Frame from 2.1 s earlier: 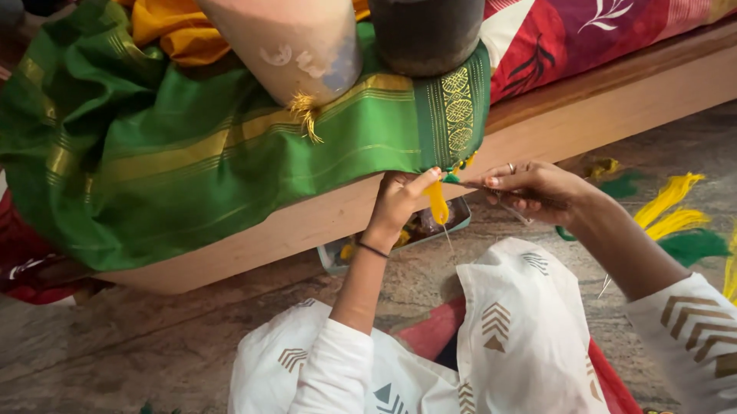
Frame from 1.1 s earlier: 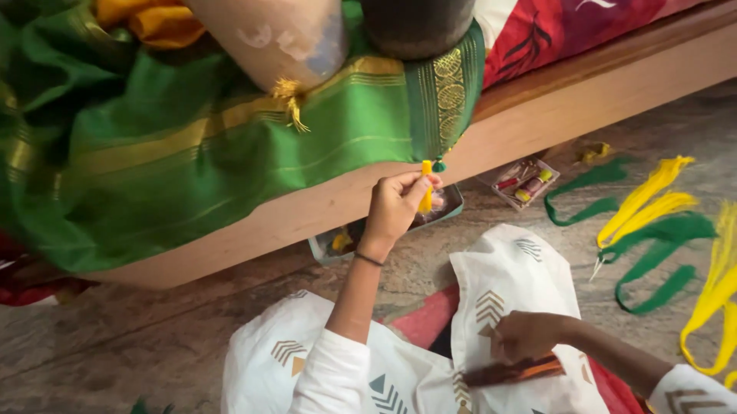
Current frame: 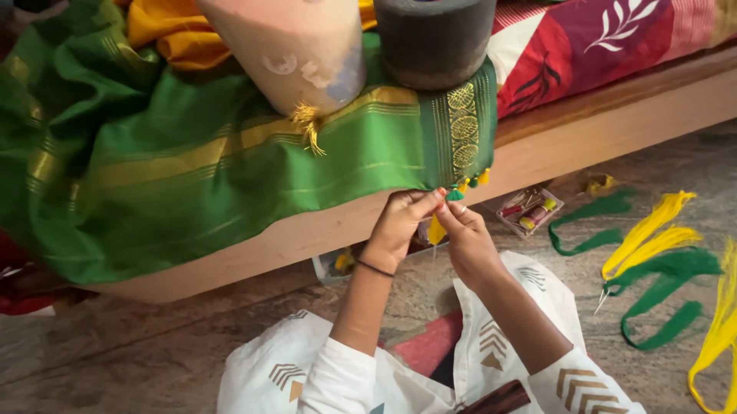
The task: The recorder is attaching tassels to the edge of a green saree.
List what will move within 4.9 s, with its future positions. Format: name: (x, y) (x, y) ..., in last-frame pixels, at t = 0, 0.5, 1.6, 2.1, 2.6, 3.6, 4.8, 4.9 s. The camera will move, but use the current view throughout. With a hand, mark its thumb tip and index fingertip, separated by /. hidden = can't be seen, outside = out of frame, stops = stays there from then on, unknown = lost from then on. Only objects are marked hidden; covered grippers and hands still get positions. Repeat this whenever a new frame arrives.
yellow thread tassel: (436, 223) hidden hidden (441, 188) (436, 190) (431, 206) (428, 207) (422, 224)
left hand: (438, 196)/(445, 199) (443, 200)/(443, 199) (444, 199)/(441, 198) (444, 194)/(443, 195) (441, 192)/(441, 192) (433, 191)/(432, 190) (435, 208)/(438, 212) (433, 208)/(435, 209)
right hand: (441, 205)/(429, 202) (417, 145)/(412, 135) (396, 149)/(403, 125) (453, 269)/(447, 258) (547, 319)/(550, 348) unknown

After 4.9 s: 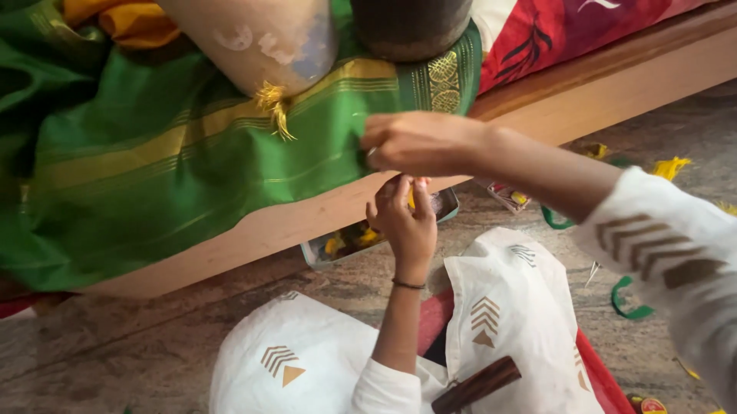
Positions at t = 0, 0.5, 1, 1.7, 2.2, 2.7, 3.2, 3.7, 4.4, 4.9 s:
yellow thread tassel: (411, 198) (416, 190) (411, 180) (413, 180) (408, 193) (411, 183) (408, 194) (404, 193) (414, 193) (421, 199)
thin gold thread strand: hidden hidden (426, 168) (420, 175) (433, 179) (421, 176) (416, 145) (418, 168) (428, 186) (423, 173)
left hand: (422, 180)/(424, 181) (421, 180)/(420, 178) (415, 179)/(420, 174) (416, 181)/(420, 179) (414, 180)/(415, 177) (413, 182)/(417, 178) (415, 181)/(415, 179) (413, 178)/(412, 174) (404, 181)/(413, 176) (404, 181)/(412, 175)
right hand: (396, 163)/(399, 158) (435, 168)/(426, 165) (455, 176)/(436, 167) (429, 179)/(422, 171) (457, 186)/(450, 183) (433, 181)/(422, 169) (441, 182)/(424, 177) (428, 176)/(417, 168) (448, 185)/(439, 178) (440, 181)/(433, 164)

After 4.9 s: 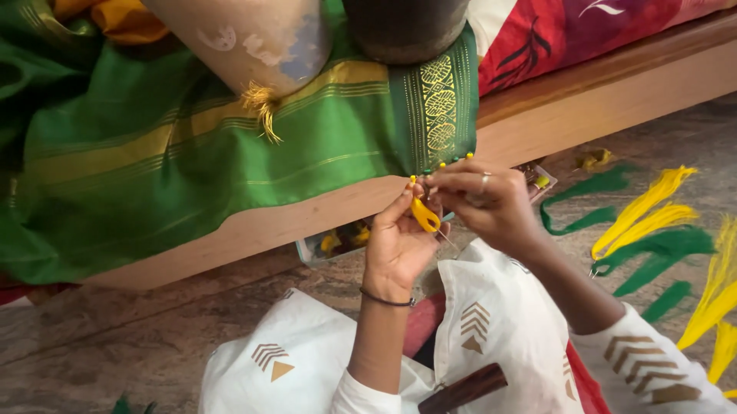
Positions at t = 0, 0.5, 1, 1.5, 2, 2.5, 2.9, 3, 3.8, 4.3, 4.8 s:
yellow thread tassel: (423, 212) (413, 204) (408, 197) (413, 204) (413, 202) (413, 204) (412, 198) (414, 199) (411, 193) (413, 196) (415, 205)
left hand: (405, 192)/(414, 186) (404, 189)/(409, 182) (418, 190)/(412, 185) (408, 185)/(410, 194) (409, 186)/(412, 198) (409, 189)/(415, 201) (412, 187)/(412, 201) (413, 187)/(415, 200) (416, 204)/(400, 186) (428, 220)/(425, 197) (406, 180)/(403, 180)
right hand: (442, 195)/(436, 178) (446, 187)/(443, 188) (427, 217)/(416, 204) (432, 190)/(429, 182) (443, 187)/(436, 174) (430, 184)/(427, 185) (435, 188)/(439, 179) (432, 190)/(433, 184) (423, 175)/(421, 178) (428, 176)/(424, 178) (432, 183)/(428, 183)

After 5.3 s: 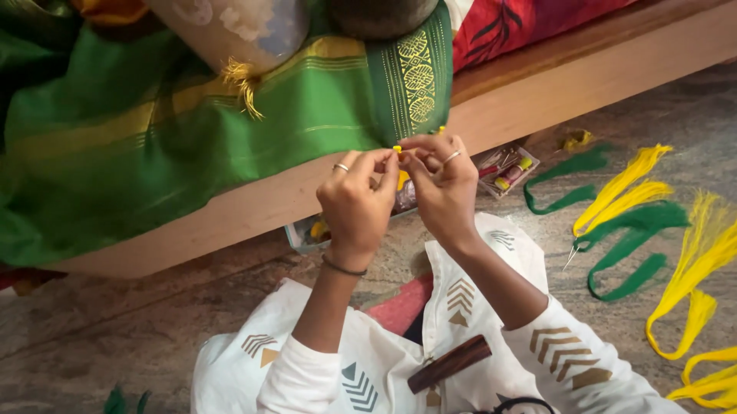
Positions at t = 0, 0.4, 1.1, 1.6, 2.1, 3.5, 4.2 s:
yellow thread tassel: (401, 175) (397, 155) (398, 165) (399, 172) (401, 168) (400, 165) (412, 163)
left hand: (390, 156)/(386, 154) (388, 150)/(385, 152) (391, 145)/(393, 152) (393, 149)/(393, 146) (393, 152)/(389, 148) (389, 149)/(389, 152) (410, 130)/(404, 157)
right hand: (405, 154)/(405, 145) (396, 164)/(399, 144) (410, 159)/(412, 160) (407, 149)/(415, 133) (406, 152)/(404, 144) (413, 152)/(418, 151) (421, 130)/(423, 128)

